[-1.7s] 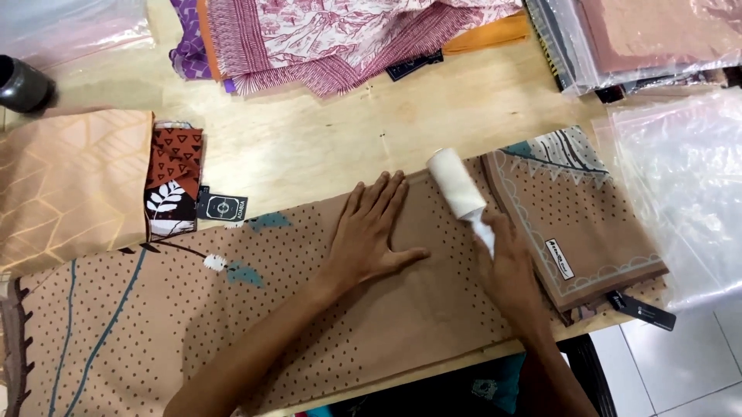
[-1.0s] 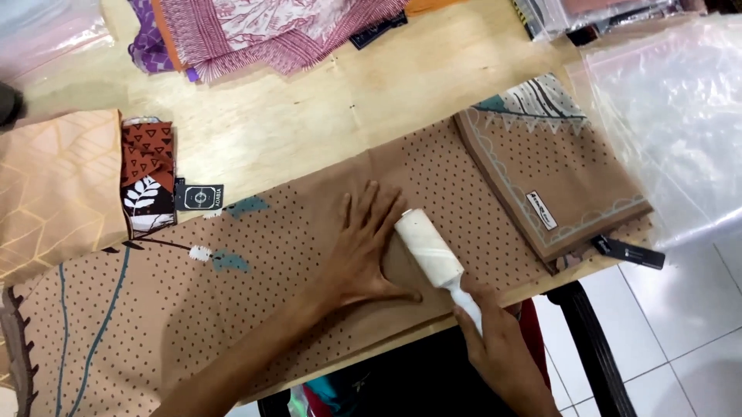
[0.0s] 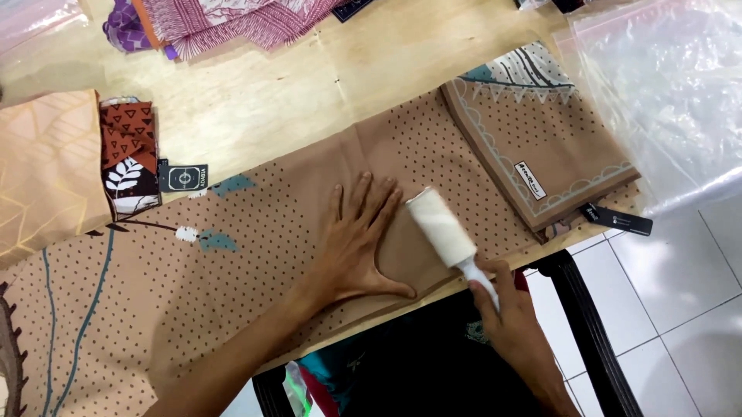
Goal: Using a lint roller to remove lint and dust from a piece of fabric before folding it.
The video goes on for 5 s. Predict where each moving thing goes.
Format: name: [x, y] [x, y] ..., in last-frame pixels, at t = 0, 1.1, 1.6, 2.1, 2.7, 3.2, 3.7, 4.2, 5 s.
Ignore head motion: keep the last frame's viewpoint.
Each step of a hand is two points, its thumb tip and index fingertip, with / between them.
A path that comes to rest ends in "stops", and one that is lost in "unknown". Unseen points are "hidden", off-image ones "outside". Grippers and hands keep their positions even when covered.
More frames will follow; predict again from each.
white lint roller: [450, 241] [468, 248] [711, 113] [640, 102] [652, 104] [734, 76] [651, 97] [559, 140] [456, 69]
brown dotted scarf: [315, 239] [315, 239] [315, 239] [336, 229] [353, 220] [370, 205] [344, 217] [305, 238] [268, 259]
left hand: [417, 300]/[402, 190] [418, 302]/[404, 191] [425, 241]/[415, 176] [536, 67]/[572, 61] [539, 62]/[547, 57] [553, 14]/[567, 14] outside [460, 45]/[469, 41] [366, 128]/[350, 118]
right hand: [475, 284]/[475, 270] [493, 300]/[495, 277] [667, 159]/[659, 157] [614, 161]/[624, 165] [637, 157]/[643, 161] [670, 149]/[687, 149] [617, 176]/[634, 164] [554, 214]/[562, 163] [447, 144]/[460, 125]

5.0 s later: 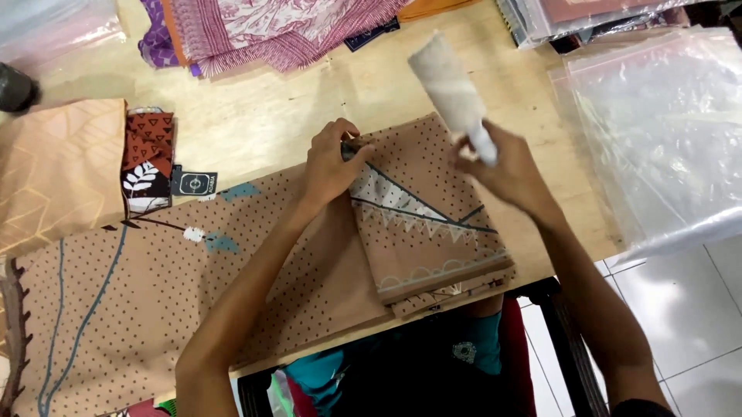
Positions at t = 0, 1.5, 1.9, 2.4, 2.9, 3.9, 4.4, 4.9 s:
white lint roller: [454, 97] [446, 135] [474, 121] [456, 157] [393, 168] [404, 129] [417, 267] [517, 183]
left hand: [369, 146]/[355, 137] [423, 215]/[388, 151] [422, 222]/[385, 149] [430, 321]/[423, 256] [411, 311]/[408, 292] [356, 242]/[366, 217] [417, 175]/[433, 164] [446, 149]/[469, 140]
right hand: [444, 167]/[458, 149] [466, 160]/[477, 164] [489, 142]/[506, 152] [466, 206]/[488, 189] [412, 213]/[421, 197] [437, 140]/[434, 136] [450, 264]/[453, 256] [551, 195]/[553, 193]

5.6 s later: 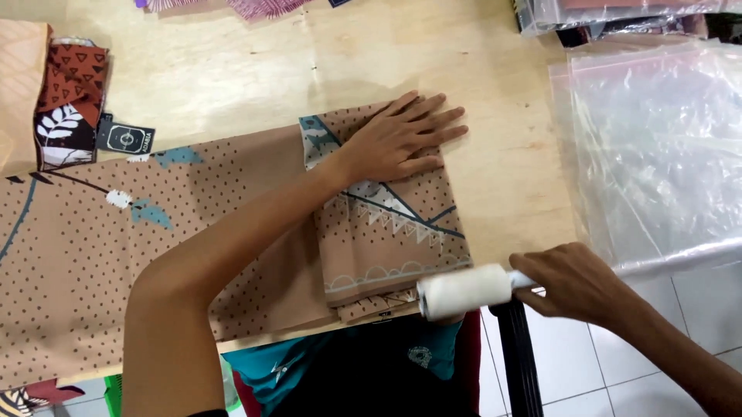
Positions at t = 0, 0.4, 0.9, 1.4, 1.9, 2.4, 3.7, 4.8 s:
white lint roller: [478, 288] [523, 179] [442, 105] [474, 85] [462, 196] [472, 304] [422, 71] [400, 42]
left hand: [442, 163]/[468, 128] [444, 254]/[475, 203] [445, 299]/[481, 254] [429, 223]/[457, 198] [440, 154]/[461, 127] [442, 151]/[465, 110] [363, 181]/[371, 186] [319, 130]/[315, 120]
right hand: [518, 285]/[523, 277] [556, 196]/[540, 191] [488, 98]/[499, 109] [529, 89]/[519, 114] [508, 186]/[525, 210] [519, 272]/[527, 297] [438, 119]/[438, 116] [425, 90]/[428, 89]

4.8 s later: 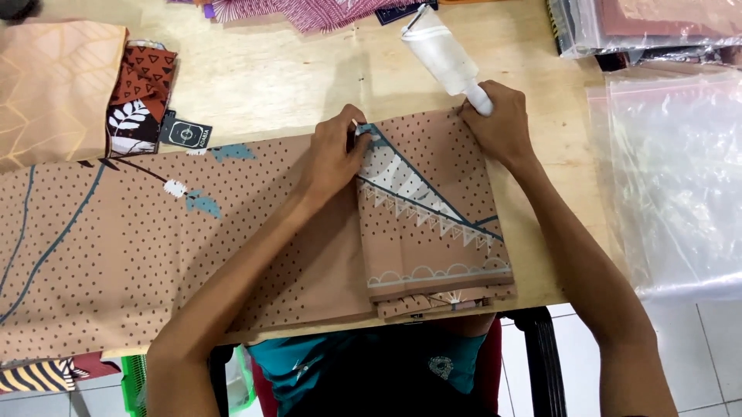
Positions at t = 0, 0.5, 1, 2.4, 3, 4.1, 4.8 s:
white lint roller: [448, 61] [466, 54] [393, 188] [394, 207] [425, 298] [365, 318] [339, 328]
brown dotted scarf: [249, 235] [243, 235] [231, 244] stops
left hand: [367, 138]/[364, 128] [399, 209]/[396, 180] [419, 332]/[432, 277] [395, 145]/[406, 149] [410, 190]/[423, 156] [420, 218]/[437, 167] [367, 134]/[363, 129]
right hand: [468, 107]/[470, 106] [465, 103]/[472, 105] [425, 197]/[439, 185] [427, 214]/[436, 208] [464, 303]/[460, 281] [403, 291]/[387, 277] [380, 292]/[374, 284]

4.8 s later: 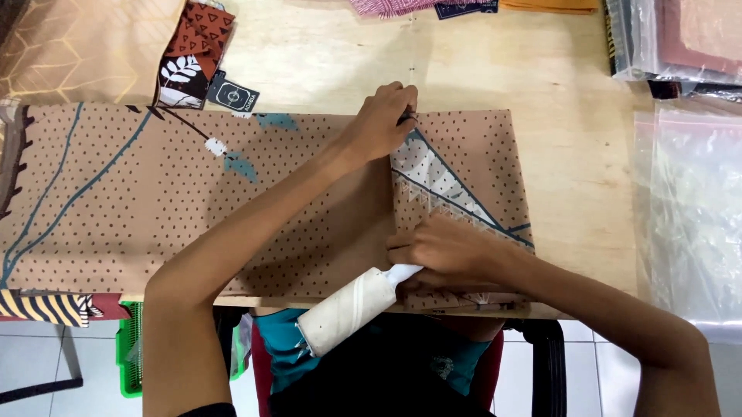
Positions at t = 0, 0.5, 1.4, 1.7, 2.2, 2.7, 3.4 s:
white lint roller: [359, 306] [374, 298] [439, 323] [532, 225] [523, 300] [551, 178] [546, 112]
left hand: [412, 121]/[410, 115] [422, 134]/[437, 119] [455, 193]/[483, 166] [516, 201]/[552, 172] [520, 202]/[556, 179] [452, 125]/[447, 96] [423, 143]/[446, 107]
right hand: [405, 277]/[400, 269] [423, 272]/[407, 262] [488, 302]/[493, 306] [593, 227]/[590, 241] [574, 284]/[586, 303] [566, 229]/[574, 224] [536, 165]/[549, 169]

